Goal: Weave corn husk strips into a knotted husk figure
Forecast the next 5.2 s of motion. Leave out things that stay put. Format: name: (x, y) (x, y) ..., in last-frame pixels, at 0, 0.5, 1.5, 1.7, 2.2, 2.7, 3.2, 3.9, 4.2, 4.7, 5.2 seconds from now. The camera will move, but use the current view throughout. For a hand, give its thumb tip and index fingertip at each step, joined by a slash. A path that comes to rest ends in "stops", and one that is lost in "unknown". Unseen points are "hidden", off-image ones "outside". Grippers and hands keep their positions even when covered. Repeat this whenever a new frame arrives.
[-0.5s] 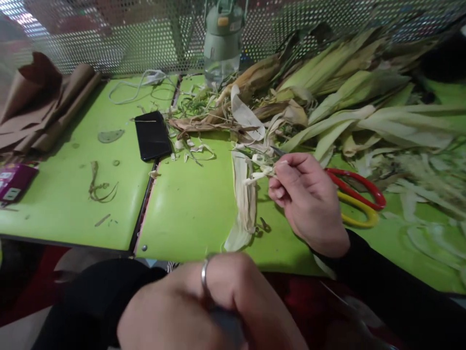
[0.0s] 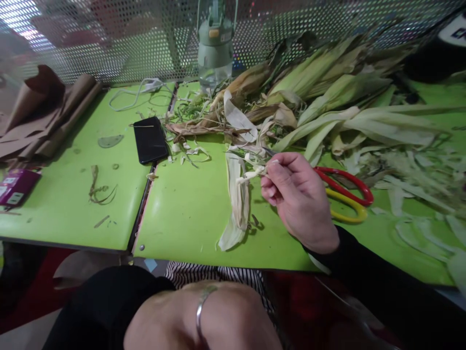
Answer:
small knotted husk figure: (256, 172) (253, 174) (251, 183) (245, 184) (241, 186) (242, 186) (241, 182) (249, 192) (247, 187) (247, 195) (243, 188)
right hand: (265, 162)/(269, 166) (264, 165)/(266, 169) (248, 176)/(253, 178) (247, 178)/(248, 178) (248, 193)/(267, 190) (250, 195)/(264, 191) (241, 188)/(247, 183) (247, 178)/(253, 183) (241, 193)/(243, 187) (246, 197)/(250, 197) (243, 197)/(245, 178)

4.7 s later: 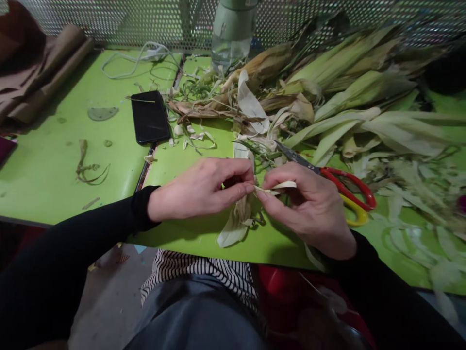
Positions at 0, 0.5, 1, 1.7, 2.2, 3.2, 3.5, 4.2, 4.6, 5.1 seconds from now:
small knotted husk figure: (261, 190) (257, 182) (255, 176) (257, 187) (258, 188) (266, 181) (255, 180) (257, 175) (257, 187) (259, 194)
left hand: (254, 186)/(244, 193) (257, 193)/(257, 181) (272, 191)/(257, 181) (265, 202)/(263, 189) (278, 185)/(259, 188) (247, 186)/(249, 185) (262, 192)/(263, 181) (273, 188)/(259, 172) (264, 199)/(262, 188) (249, 202)/(261, 193)
right hand: (258, 191)/(264, 192) (254, 191)/(261, 170) (259, 187)/(261, 192) (259, 199)/(272, 216) (260, 203)/(271, 221) (269, 190)/(263, 193) (267, 180)/(267, 185) (258, 182)/(258, 193) (258, 191)/(262, 209) (260, 198)/(268, 218)

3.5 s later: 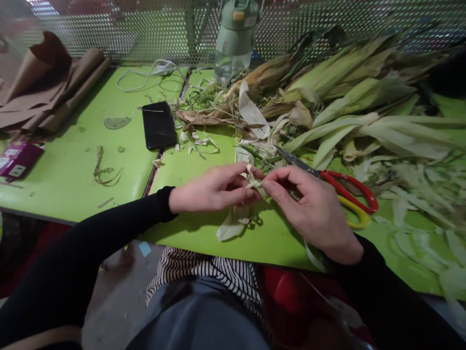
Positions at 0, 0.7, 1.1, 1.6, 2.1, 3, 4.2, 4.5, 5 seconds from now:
small knotted husk figure: (254, 182) (255, 177) (256, 188) (258, 194) (258, 187) (265, 198) (254, 171) (249, 167) (260, 177)
left hand: (260, 192)/(261, 182) (269, 188)/(257, 174) (261, 198)/(260, 189) (248, 201)/(260, 194) (254, 196)/(259, 188) (270, 198)/(256, 197) (259, 183)/(257, 175) (255, 175)/(253, 176) (253, 186)/(260, 181)
right hand: (265, 181)/(266, 186) (256, 184)/(258, 194) (256, 191)/(261, 209) (259, 198)/(266, 217) (262, 190)/(269, 207) (267, 180)/(277, 208) (276, 168)/(260, 179) (263, 176)/(267, 160) (264, 182)/(261, 177)

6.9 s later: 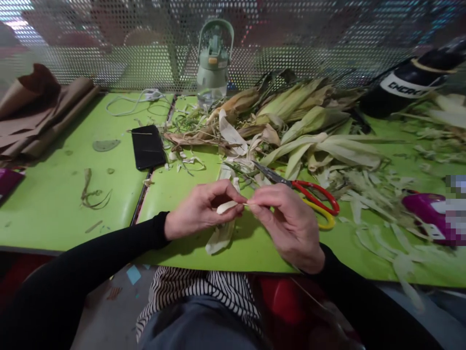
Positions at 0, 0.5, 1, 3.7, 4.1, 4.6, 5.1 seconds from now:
small knotted husk figure: (242, 204) (233, 191) (237, 191) (214, 184) stops
broad cream husk leaf: hidden hidden hidden (258, 139) (234, 142) (242, 171) (226, 152)
left hand: (245, 211)/(239, 205) (240, 195)/(219, 181) (237, 197)/(236, 177) unknown
right hand: (251, 206)/(248, 207) (247, 199)/(255, 187) (238, 193)/(237, 200) (274, 170)/(272, 166) (255, 169)/(244, 166) (241, 158)/(246, 173) (231, 174)/(232, 176)

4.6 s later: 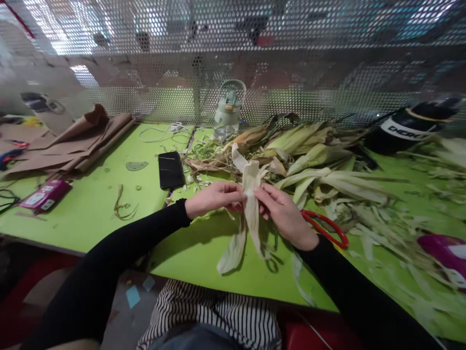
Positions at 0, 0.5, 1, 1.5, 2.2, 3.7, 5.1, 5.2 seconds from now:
pale whitish-green husk leaf: (234, 248) (234, 248) (234, 248) (291, 179) (328, 187) hidden hidden hidden
broad cream husk leaf: (251, 199) (237, 182) (229, 172) (220, 182) hidden (240, 187) (235, 178) (242, 177)
left hand: (253, 194)/(246, 199) (231, 169)/(231, 174) (215, 155)/(216, 159) (215, 163)/(212, 150) (245, 189)/(242, 188) (236, 178)/(233, 179) (234, 186)/(228, 190) (238, 193)/(228, 198)
right hand: (251, 188)/(254, 201) (241, 201)/(242, 202) (243, 216)/(246, 206) (279, 178)/(279, 182) (360, 193)/(346, 201) (310, 236)/(312, 222) unknown

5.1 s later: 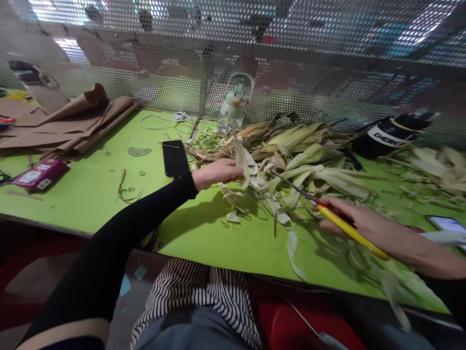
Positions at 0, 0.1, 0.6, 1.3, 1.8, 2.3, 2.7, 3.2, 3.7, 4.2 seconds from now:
broad cream husk leaf: (243, 167) (250, 167) (258, 183) (254, 185) (251, 183) (255, 195) (254, 193) (256, 191) (254, 181) (256, 190)
scissors with red and yellow handles: (309, 203) (309, 203) (298, 203) (296, 197) stops
left hand: (241, 175)/(236, 179) (245, 182)/(236, 186) (249, 198)/(237, 196) (251, 191)/(251, 193) (253, 183)/(245, 189) (255, 200)/(248, 199) (255, 198)/(250, 200) (257, 199)/(255, 200) (264, 185)/(257, 184) (259, 187)/(252, 192)

